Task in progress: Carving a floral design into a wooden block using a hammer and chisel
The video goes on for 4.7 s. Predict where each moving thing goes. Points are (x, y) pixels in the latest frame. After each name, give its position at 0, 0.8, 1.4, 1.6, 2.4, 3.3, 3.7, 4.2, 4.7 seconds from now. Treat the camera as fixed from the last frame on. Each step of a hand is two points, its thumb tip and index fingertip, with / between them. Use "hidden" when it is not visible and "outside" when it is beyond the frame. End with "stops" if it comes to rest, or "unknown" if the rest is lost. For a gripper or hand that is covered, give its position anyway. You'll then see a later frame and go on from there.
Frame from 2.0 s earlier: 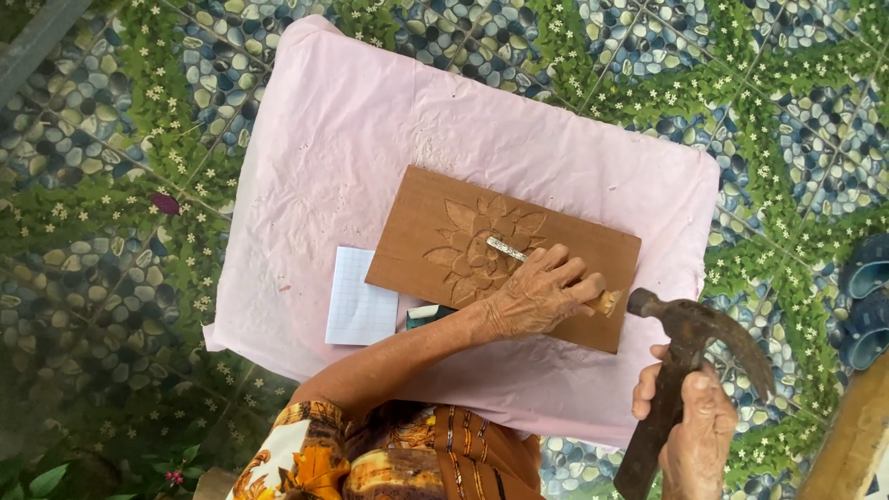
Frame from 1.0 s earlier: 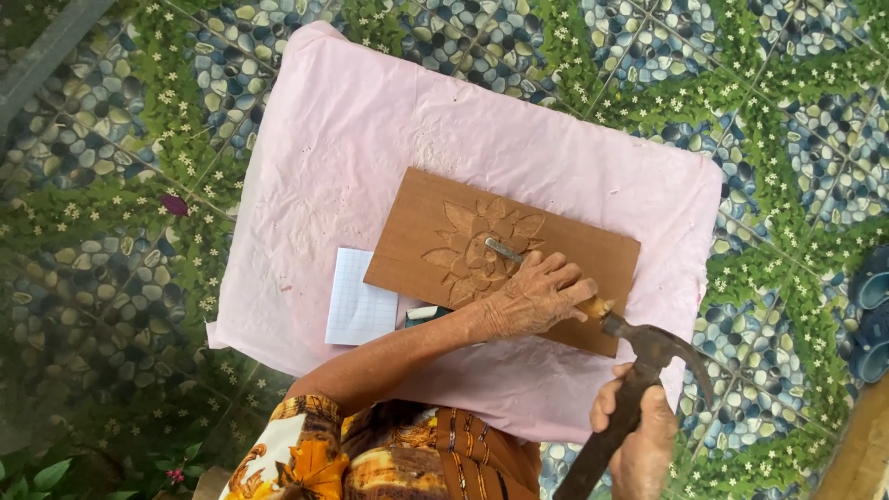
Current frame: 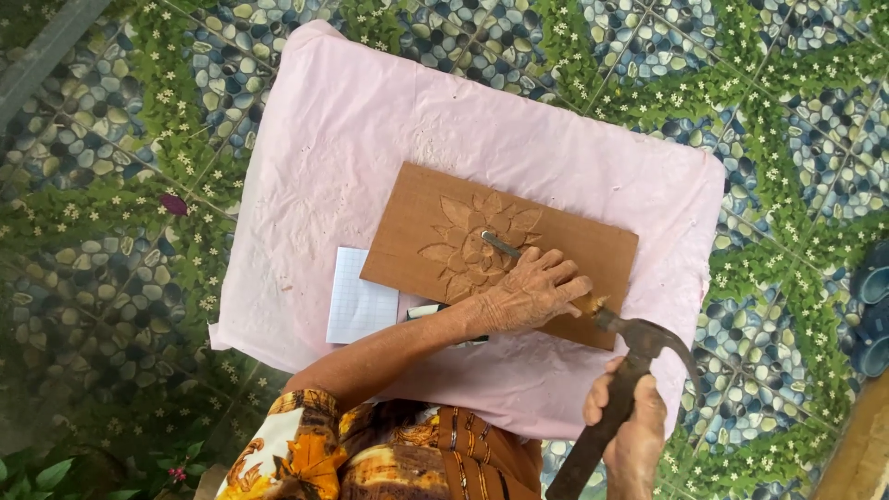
claw hammer: (625, 379) (625, 379) (635, 380) (628, 380) (641, 382) (608, 361) (602, 362) (628, 379) (647, 395)
wooden-handled chisel: (543, 274) (542, 273) (540, 273) (538, 275) (536, 270) (431, 248) (467, 214) (559, 306) (567, 298)
left hand: (576, 311)/(583, 288) (573, 312)/(582, 291) (575, 314)/(583, 291) (570, 318)/(578, 292) (567, 312)/(577, 288) (472, 275)/(484, 225) (508, 225)/(503, 203) (608, 334)/(599, 320) (620, 324)/(599, 315)
right hand: (652, 378)/(613, 365) (653, 379)/(612, 367) (657, 379)/(622, 365) (649, 379)/(610, 367) (668, 387)/(627, 367) (594, 359)/(614, 347) (582, 354)/(606, 341) (626, 377)/(617, 362) (649, 395)/(635, 376)

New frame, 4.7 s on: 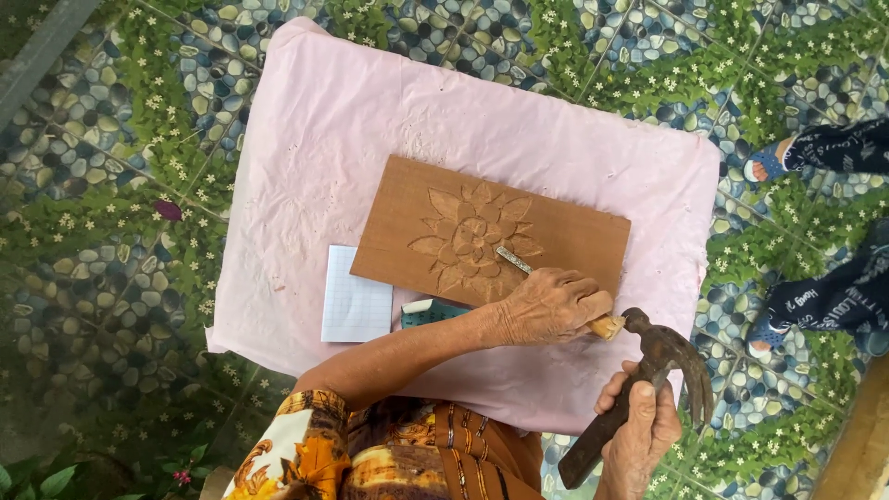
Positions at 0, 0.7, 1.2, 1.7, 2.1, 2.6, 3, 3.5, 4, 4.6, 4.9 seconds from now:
claw hammer: (642, 383) (641, 393) (652, 398) (637, 397) (649, 404) (607, 394) (615, 399) (613, 409) (599, 409) (576, 409) (580, 408)
wooden-handled chisel: (558, 290) (554, 287) (552, 285) (543, 285) (538, 284) (528, 283) (526, 289) (518, 291) (514, 294) (509, 294) (507, 292)
left hand: (611, 314)/(591, 306) (607, 306)/(589, 297) (597, 305)/(588, 297) (581, 301)/(573, 300) (565, 310)/(567, 303) (552, 319)/(552, 308) (556, 325)/(555, 313) (555, 329)/(546, 320) (550, 337)/(539, 321) (536, 330)/(531, 323) (535, 327)/(531, 321)
right hand: (644, 384)/(629, 366) (650, 395)/(627, 375) (661, 397)/(642, 379) (647, 399)/(626, 380) (664, 405)/(635, 384) (616, 393)/(590, 381) (623, 399)/(599, 382) (613, 417)/(594, 395) (601, 420)/(578, 402) (575, 420)/(557, 401) (578, 414)/(559, 397)

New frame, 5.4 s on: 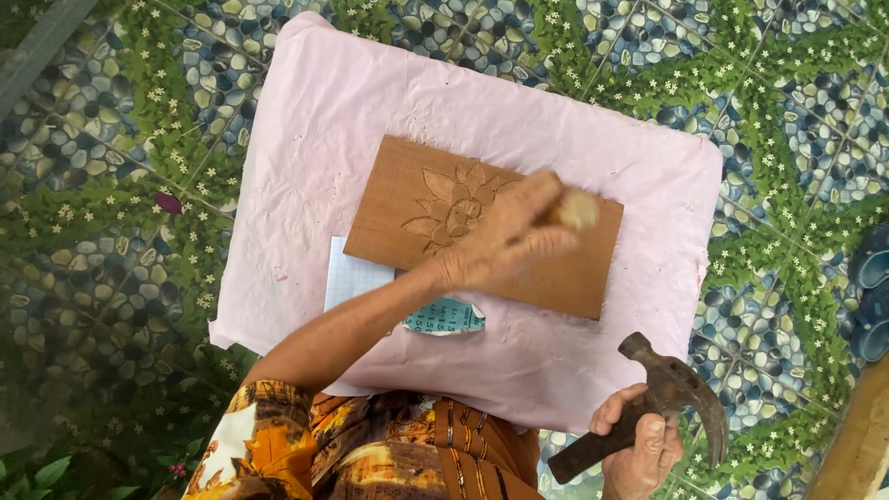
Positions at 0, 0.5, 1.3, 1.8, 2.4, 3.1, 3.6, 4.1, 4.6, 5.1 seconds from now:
claw hammer: (643, 410) (647, 348) (655, 309) (631, 240) (611, 174) (620, 160) (646, 168) (659, 308) (611, 333) (609, 336)
wooden-handled chisel: (535, 217) (512, 171) (508, 180) (513, 179) (521, 177) (516, 175) (506, 166) (458, 176) (450, 217) (435, 234)
left hand: (574, 234)/(583, 215) (540, 163)/(549, 153) (537, 177)/(537, 167) (543, 179)/(544, 168) (548, 182)/(543, 159) (545, 176)/(537, 169) (536, 156)/(530, 152) (459, 144)/(453, 146) (497, 231)/(496, 225) (474, 266)/(478, 246)
right hand: (655, 416)/(632, 389) (664, 348)/(633, 330) (670, 308)/(640, 294) (640, 238)/(604, 237) (598, 152)/(581, 183) (591, 121)/(583, 154) (631, 122)/(608, 150) (650, 297)/(635, 295) (578, 317)/(609, 306) (570, 317)/(601, 307)

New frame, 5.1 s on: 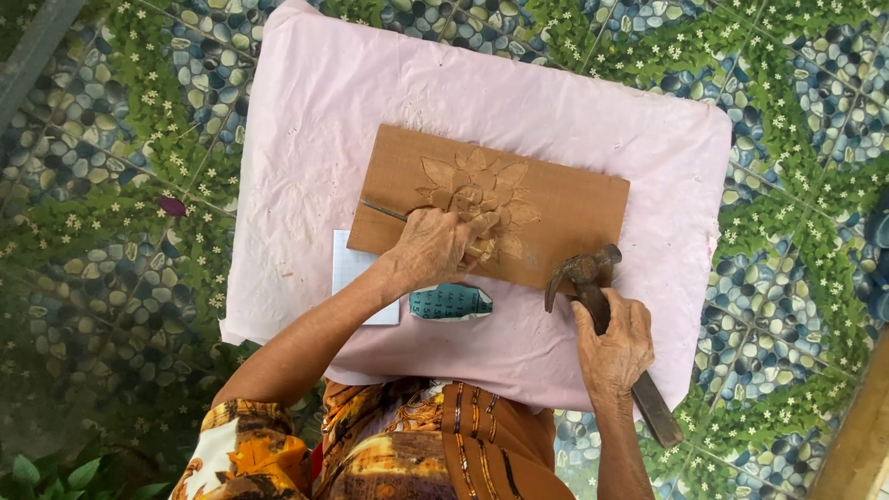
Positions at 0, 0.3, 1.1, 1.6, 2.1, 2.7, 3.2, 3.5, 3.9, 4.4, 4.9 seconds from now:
wooden-handled chisel: (428, 226) (437, 221) (408, 216) (422, 268) (421, 275) (423, 272) (425, 275) (383, 268) (358, 260) (345, 252) (359, 232)
folded teal sandpaper: (450, 301) (450, 301) (435, 293) (518, 224) (492, 217) (509, 217) (520, 190) (515, 237) (500, 235) (437, 274) (511, 191)
left hand: (469, 257)/(472, 236) (477, 249)/(480, 226) (447, 238)/(449, 219) (458, 284)/(475, 253) (455, 285)/(479, 244) (457, 285)/(481, 244) (457, 288)/(481, 248) (424, 277)/(438, 242) (409, 272)/(416, 226) (395, 256)/(394, 199) (410, 239)/(401, 200)
right hand: (572, 302)/(602, 290) (572, 307)/(602, 290) (452, 303)/(452, 303) (513, 238)/(514, 217) (504, 226)/(488, 212) (527, 220)/(512, 224) (529, 196)/(509, 195) (539, 235)/(526, 225) (524, 233)/(505, 236) (452, 276)/(429, 273) (518, 219)/(503, 188)

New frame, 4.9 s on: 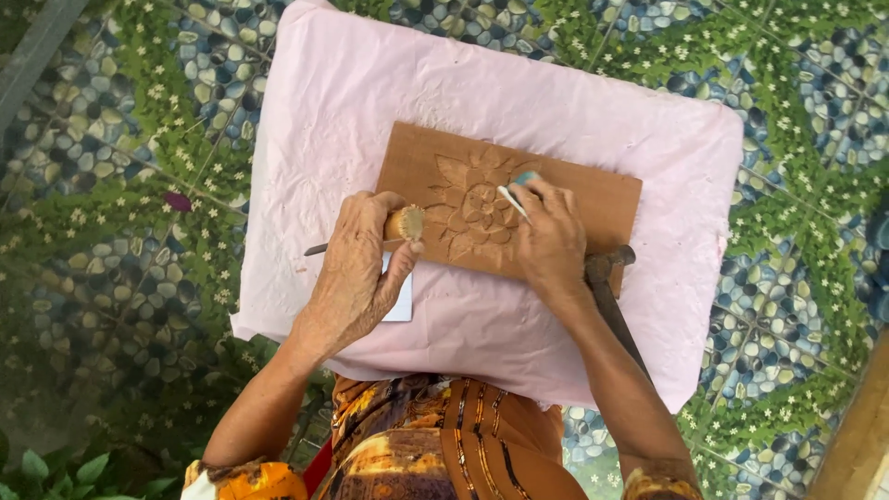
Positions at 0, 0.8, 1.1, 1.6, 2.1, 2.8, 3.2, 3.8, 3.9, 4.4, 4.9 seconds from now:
claw hammer: (614, 319) (615, 349) (614, 344) (676, 365) (691, 399) (688, 408) (651, 403) (636, 403) (613, 401) (620, 402) (597, 391)
wooden-handled chisel: (367, 233) (564, 280) (574, 269) (565, 269) (560, 264) (542, 280) (534, 281) (540, 278) (539, 276) (537, 278) (531, 274)
folded teal sandpaper: (520, 192) (442, 321) stops
left hand: (418, 240)/(409, 201) (615, 308)/(611, 297) (627, 309)/(623, 288) (613, 305)/(614, 283) (605, 297)/(604, 281) (573, 310)/(569, 307) (568, 324)/(560, 312) (572, 312)/(568, 308) (571, 311)/(572, 308) (571, 323)/(567, 307) (553, 323)/(564, 305)
right hand: (524, 218)/(510, 188) (582, 328)/(619, 307) (591, 343)/(614, 319) (656, 361)/(655, 348) (658, 387)/(662, 378) (662, 404)/(659, 388) (637, 428)/(622, 391) (626, 412)/(611, 387) (604, 409)/(603, 383) (614, 408)/(591, 394) (595, 395)/(573, 385)

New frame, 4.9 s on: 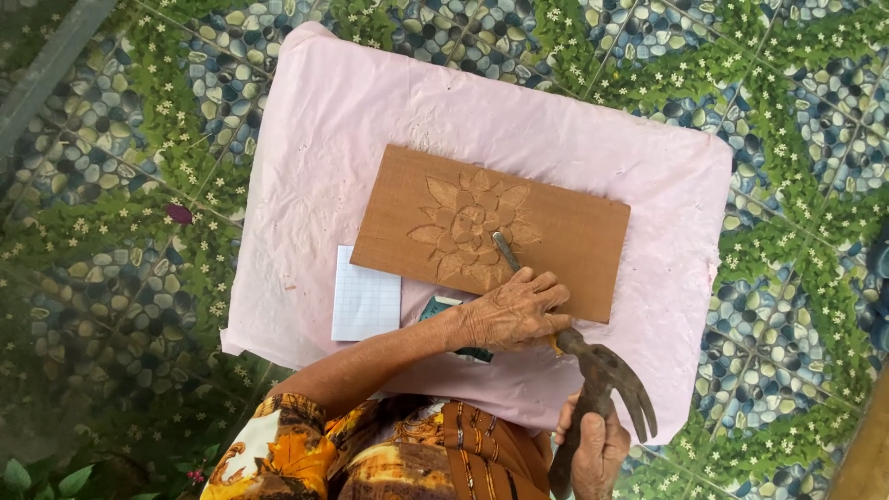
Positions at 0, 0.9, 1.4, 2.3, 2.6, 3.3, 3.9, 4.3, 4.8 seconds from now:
claw hammer: (592, 403) (611, 413) (650, 404) (645, 391) (644, 388) (642, 384) (638, 372) (597, 234) (545, 198)
wooden-handled chisel: (529, 289) (527, 291) (522, 233) (482, 175) (488, 183) (487, 192) (483, 202) (486, 207) (495, 210)
left hand: (550, 337)/(561, 320) (544, 337)/(557, 321) (555, 255)/(556, 235) (483, 154)/(498, 143) (504, 175)/(508, 156) (514, 195)/(498, 162) (511, 213)/(498, 175) (514, 213)/(505, 187) (520, 215)/(512, 200)
right hand: (591, 411)/(569, 401) (610, 424)/(585, 406) (659, 413)/(623, 389) (655, 401)/(619, 382) (654, 397)/(616, 381) (651, 395)/(617, 379) (646, 379)/(615, 365) (591, 286)/(598, 221) (547, 232)/(537, 200)

